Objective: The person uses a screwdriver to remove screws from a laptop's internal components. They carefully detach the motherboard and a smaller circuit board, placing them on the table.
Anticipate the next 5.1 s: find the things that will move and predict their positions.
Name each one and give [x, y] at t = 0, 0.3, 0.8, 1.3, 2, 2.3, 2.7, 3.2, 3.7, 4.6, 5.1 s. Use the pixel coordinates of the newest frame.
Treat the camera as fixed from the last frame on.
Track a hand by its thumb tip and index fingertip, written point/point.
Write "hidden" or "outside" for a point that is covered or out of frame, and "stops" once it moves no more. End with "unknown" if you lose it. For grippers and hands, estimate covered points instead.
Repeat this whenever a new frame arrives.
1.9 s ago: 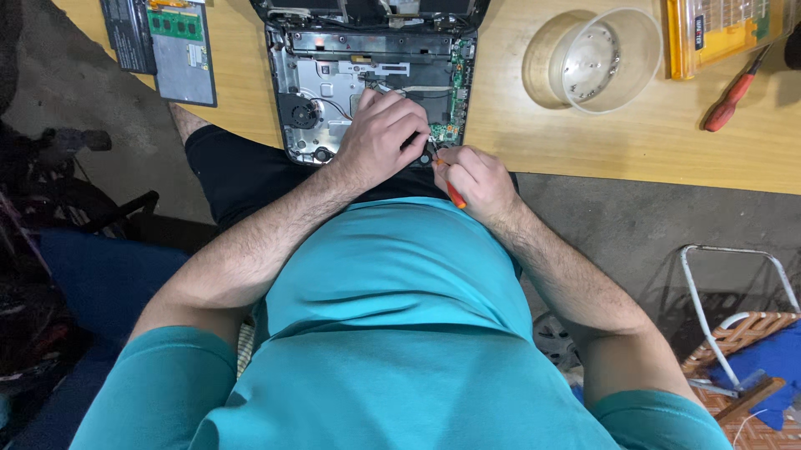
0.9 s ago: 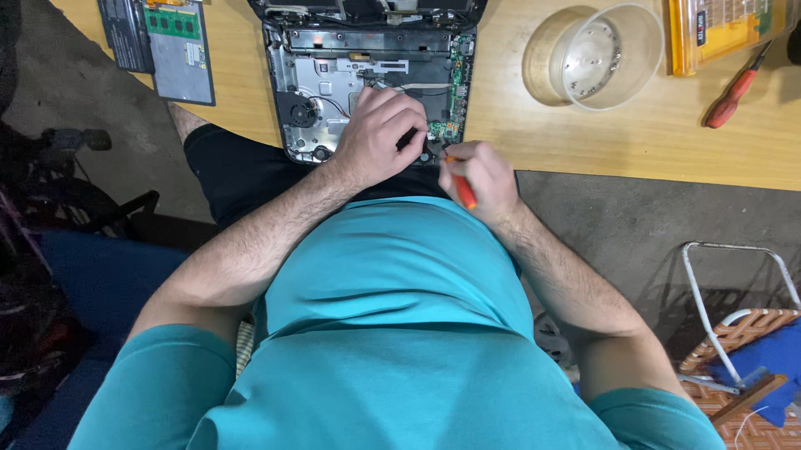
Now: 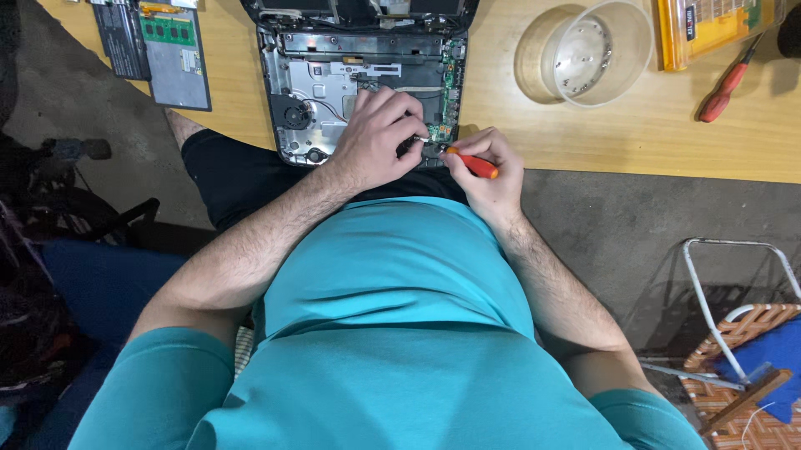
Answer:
red and orange screwdriver: [467, 160] [468, 159] [482, 154] [479, 151] [478, 153] [478, 155] [476, 155] [478, 154] [477, 154] [497, 150] [504, 149]
left hand: [419, 139]/[418, 137] [420, 140]/[418, 137] [422, 139]/[420, 136] [425, 139]/[416, 135] [425, 140]/[417, 136] [424, 142]/[417, 137] [424, 141]/[417, 137] [424, 143]/[418, 138] [424, 143]/[417, 138] [422, 146]/[414, 143] [424, 156]/[420, 157]
right hand: [449, 153]/[465, 153] [449, 151]/[465, 151] [456, 145]/[472, 144] [453, 142]/[468, 141] [452, 144]/[469, 144] [450, 145]/[467, 145] [449, 148]/[466, 147] [452, 147]/[468, 146] [450, 146]/[468, 147] [472, 140]/[487, 143] [489, 143]/[502, 143]

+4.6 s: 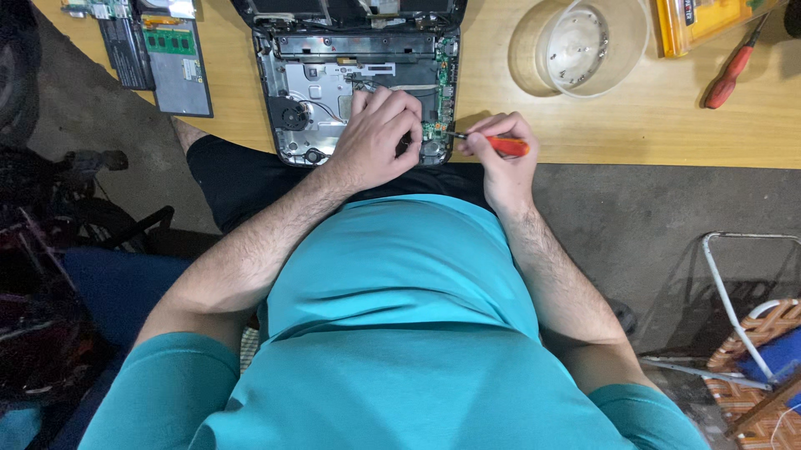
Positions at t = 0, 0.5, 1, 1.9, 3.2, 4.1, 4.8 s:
red and orange screwdriver: [493, 143] [502, 141] [500, 132] [498, 137] [495, 138] [494, 115] [475, 63]
left hand: [418, 142]/[410, 138] [420, 151]/[416, 152] [409, 174]/[407, 175] [413, 166]/[412, 166] [404, 142]/[407, 136] [430, 136]/[433, 100] [440, 137]/[437, 86]
right hand: [467, 133]/[483, 135] [486, 136]/[499, 135] [492, 128]/[501, 125] [504, 130]/[508, 133] [488, 134]/[495, 132] [482, 107]/[493, 98] [461, 60]/[465, 54]

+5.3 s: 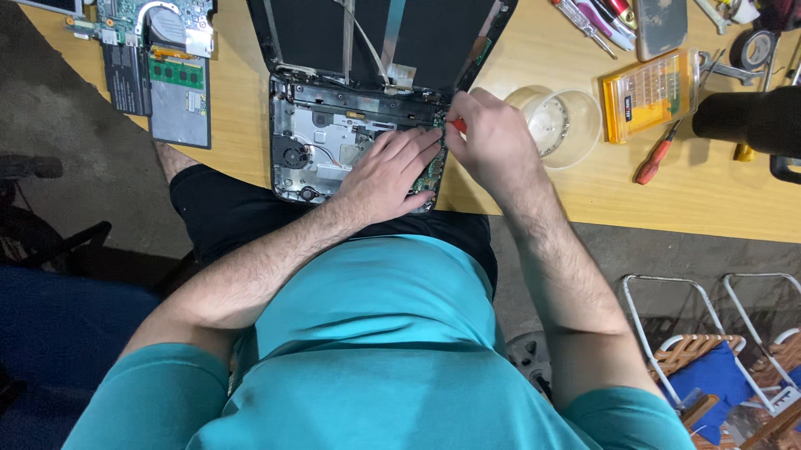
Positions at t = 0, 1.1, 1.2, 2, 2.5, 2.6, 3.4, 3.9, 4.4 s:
red and orange screwdriver: [458, 125] [446, 115] [450, 113] [449, 118] [448, 117] [448, 117] [446, 114] [459, 121] [475, 130]
right hand: [447, 125]/[455, 120] [448, 108]/[453, 112] [440, 117]/[455, 100] [435, 123]/[451, 107] [442, 107]/[463, 108] [445, 112]/[454, 110] [446, 115]/[446, 107] [458, 129]/[455, 114] [462, 132]/[464, 123]

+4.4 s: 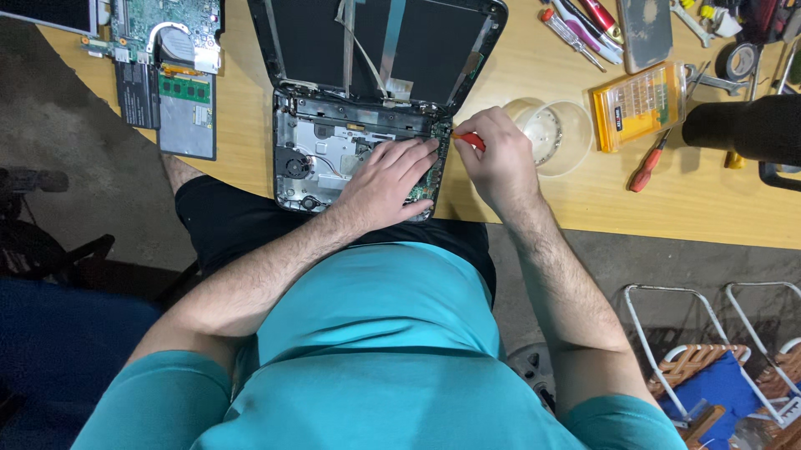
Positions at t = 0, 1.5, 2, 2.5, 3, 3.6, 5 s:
red and orange screwdriver: [471, 140] [450, 126] [482, 145] [460, 184] [443, 183] [464, 189] [569, 156]
left hand: [432, 201]/[435, 157] [431, 202]/[435, 157] [431, 198]/[432, 158] [427, 173]/[431, 155] [422, 173]/[429, 160] [422, 184]/[425, 173] [412, 204]/[409, 204]
right hand: [458, 142]/[460, 134] [438, 124]/[445, 112] [466, 134]/[469, 129] [449, 184]/[459, 172] [442, 188]/[448, 175] [432, 199]/[431, 180] [555, 145]/[557, 140]

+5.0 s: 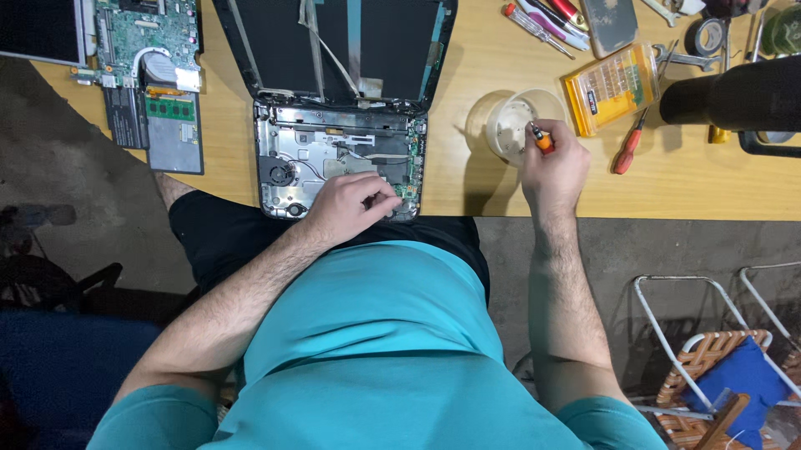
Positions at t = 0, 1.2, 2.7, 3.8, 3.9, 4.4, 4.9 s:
red and orange screwdriver: [544, 141] [446, 197] [418, 204] hidden hidden hidden hidden
left hand: [393, 199]/[390, 199] [383, 200]/[379, 195] [381, 203]/[383, 184] stops
right hand: [530, 132]/[531, 126] [431, 195]/[435, 188] [403, 201]/[404, 199] [379, 199]/[389, 191] [378, 203]/[383, 194] [387, 201]/[384, 191] [391, 201]/[391, 193]

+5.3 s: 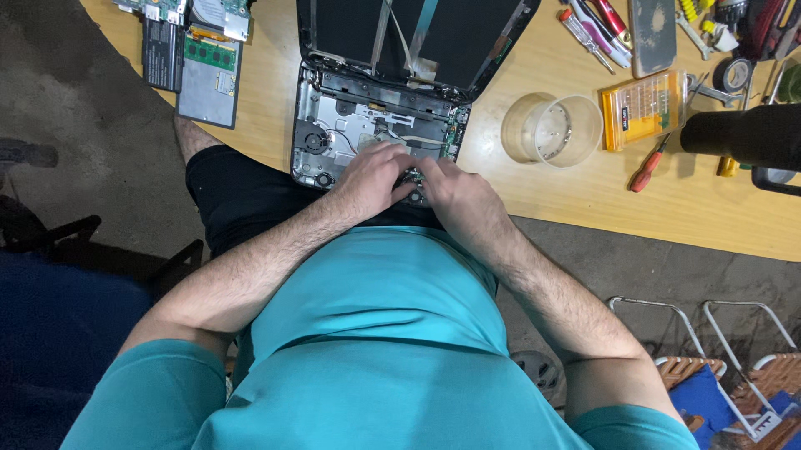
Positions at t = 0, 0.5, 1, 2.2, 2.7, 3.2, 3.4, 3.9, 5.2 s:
red and orange screwdriver: hidden [426, 184] [426, 182] [462, 192] [471, 187] [459, 181] [453, 176] [437, 181] [490, 176]
left hand: [412, 189]/[414, 166] [413, 187]/[416, 165] [412, 187]/[416, 165] [419, 180]/[421, 170] [420, 175]/[418, 173] [422, 182]/[409, 187] [417, 181]/[404, 185] [425, 190]/[405, 191] [426, 187]/[428, 173]
right hand: [426, 183]/[425, 171] [426, 190]/[425, 168] [436, 179]/[434, 168] [455, 185]/[448, 180] [449, 191]/[464, 203] [422, 190]/[452, 194] [421, 190]/[447, 191] [421, 198]/[440, 201] [477, 170]/[471, 168]

